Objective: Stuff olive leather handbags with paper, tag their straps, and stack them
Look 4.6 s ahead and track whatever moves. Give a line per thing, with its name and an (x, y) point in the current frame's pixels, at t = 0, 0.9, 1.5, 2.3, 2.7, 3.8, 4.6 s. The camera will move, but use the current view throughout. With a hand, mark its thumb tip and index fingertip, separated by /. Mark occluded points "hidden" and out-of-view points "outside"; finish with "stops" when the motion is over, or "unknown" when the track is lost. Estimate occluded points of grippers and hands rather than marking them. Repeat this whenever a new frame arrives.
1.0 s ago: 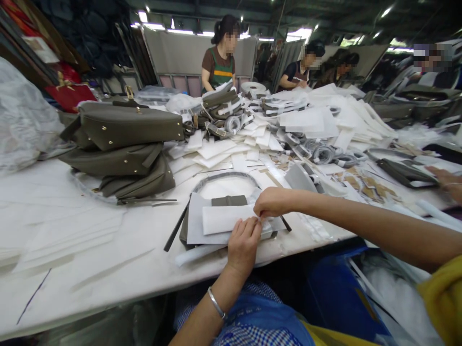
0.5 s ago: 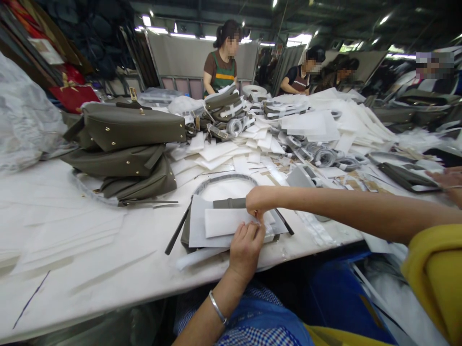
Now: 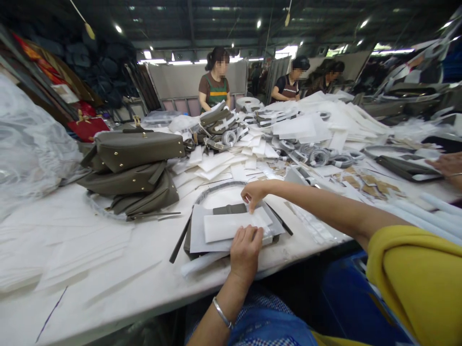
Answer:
olive handbag wrapped in white paper: (231, 226) (231, 224) (236, 217) (229, 208) (228, 207) (227, 193) (242, 220)
left hand: (260, 237)/(263, 230) (256, 244)/(261, 230) (218, 243)/(227, 229) (211, 240)/(212, 224) (212, 239)/(212, 223) (211, 222)/(205, 206) (234, 246)/(242, 235)
right hand: (251, 210)/(249, 202) (267, 245)/(256, 226) (270, 248)/(262, 241) (298, 214)/(293, 206) (301, 212)/(302, 216) (217, 230)/(219, 210) (218, 198)/(223, 195)

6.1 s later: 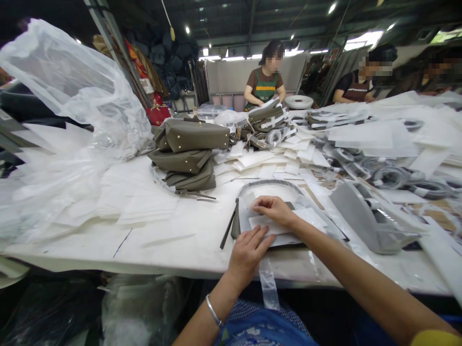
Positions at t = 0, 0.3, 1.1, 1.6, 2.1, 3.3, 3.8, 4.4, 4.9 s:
left hand: (263, 246)/(274, 236) (262, 247)/(273, 234) (260, 245)/(261, 229) (258, 246)/(269, 232) (256, 244)/(269, 232) (257, 245)/(263, 230) stops
right hand: (253, 209)/(252, 209) (266, 226)/(256, 226) (274, 246)/(264, 246) (281, 285)/(268, 275) (285, 290)/(270, 287) (257, 221)/(261, 219) (320, 207)/(317, 201) (397, 206)/(389, 215) (442, 242)/(432, 238)

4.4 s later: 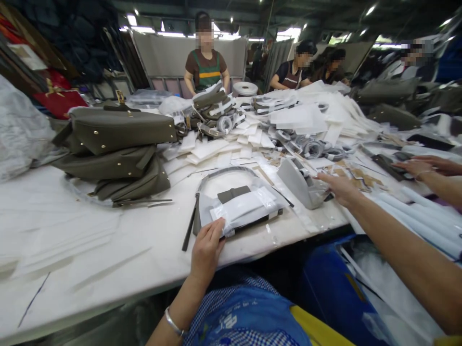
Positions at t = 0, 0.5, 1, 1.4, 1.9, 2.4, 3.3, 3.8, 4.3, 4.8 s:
right hand: (318, 172)/(315, 179) (342, 192)/(337, 190) unknown

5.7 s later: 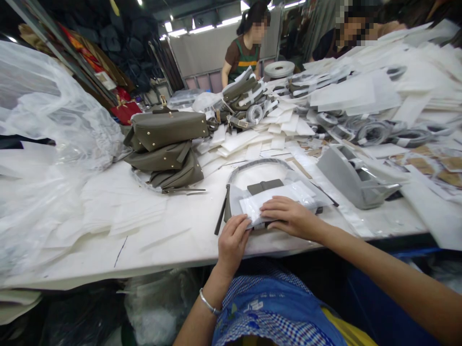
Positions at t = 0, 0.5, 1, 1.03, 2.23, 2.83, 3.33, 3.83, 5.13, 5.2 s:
olive handbag wrapped in white paper: (269, 201) (271, 201) (271, 200) (272, 200) hidden hidden (281, 192) (277, 214) (285, 204) (281, 203)
coiled strap in white wrapping: hidden hidden hidden hidden hidden (373, 127) (359, 139) (286, 169) (263, 159) (257, 154)
left hand: (248, 229)/(251, 221) (250, 228)/(253, 226) (246, 234)/(256, 231) (246, 234)/(256, 230) unknown
right hand: (268, 222)/(260, 215) (273, 220)/(268, 222) (281, 228)/(271, 226) (283, 228)/(272, 226) (331, 189)/(327, 177) (375, 127)/(385, 124) (370, 140)/(363, 144) (279, 172)/(273, 176) (312, 180)/(288, 187) (337, 169)/(310, 180)

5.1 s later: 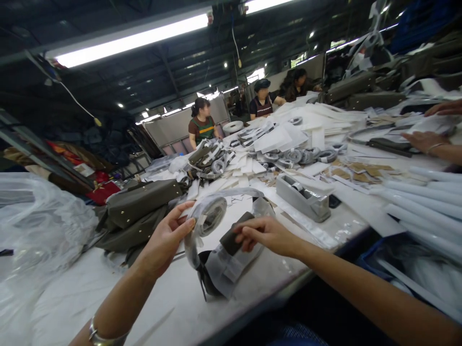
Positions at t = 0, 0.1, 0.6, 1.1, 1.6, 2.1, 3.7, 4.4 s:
olive handbag wrapped in white paper: (235, 248) (232, 248) (214, 230) (215, 238) (216, 246) (213, 255) (210, 266) (204, 263)
coiled strap in white wrapping: (210, 215) (205, 213) (197, 207) (200, 206) (203, 205) (202, 206) (208, 205) (199, 204)
small tan paper tag strip: hidden hidden hidden hidden (261, 190) (217, 215) (203, 227) (198, 224)
left hand: (196, 219)/(196, 204) (192, 217)/(191, 203) (188, 210)/(180, 208) unknown
right hand: (243, 223)/(237, 230) (258, 208)/(252, 219) (234, 197)/(235, 194) (239, 192)/(240, 190) (257, 190)/(258, 194) (220, 213)/(226, 216) (205, 216)/(203, 215) (204, 210)/(201, 213)

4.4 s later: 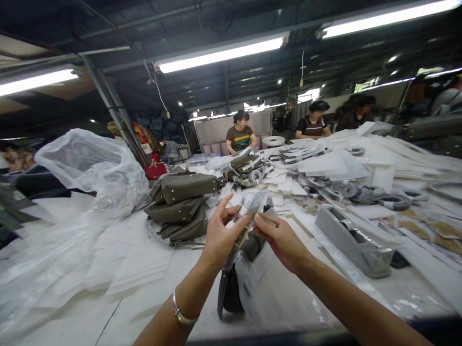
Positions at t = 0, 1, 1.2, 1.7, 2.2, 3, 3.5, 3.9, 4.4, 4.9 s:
olive handbag wrapped in white paper: (247, 261) (257, 271) (256, 260) (256, 252) (257, 256) (259, 281) (263, 282) (252, 280) (256, 274) (263, 257)
coiled strap in white wrapping: (253, 206) (270, 209) (266, 211) (269, 218) (269, 219) (271, 224) (271, 222) (269, 220) (269, 216) (262, 211)
small tan paper tag strip: (248, 223) (259, 226) (255, 226) (257, 231) (258, 234) (261, 238) (263, 238) (262, 235) (261, 230) (256, 228)
left hand: (248, 216)/(231, 194) (255, 225)/(252, 214) (254, 226)/(249, 218) (252, 233)/(246, 222) (253, 233)/(246, 226) (258, 238)/(263, 236) (257, 252)/(267, 231) (258, 241)/(259, 230) (258, 238)/(258, 227) (257, 233)/(249, 223)
right hand: (260, 213)/(252, 214) (261, 224)/(258, 228) (262, 227)/(257, 228) (264, 236)/(255, 225) (264, 234)/(257, 226) (264, 238)/(261, 233) (264, 235)/(258, 233) (268, 235)/(258, 225) (267, 233)/(257, 225) (388, 232)/(384, 232)

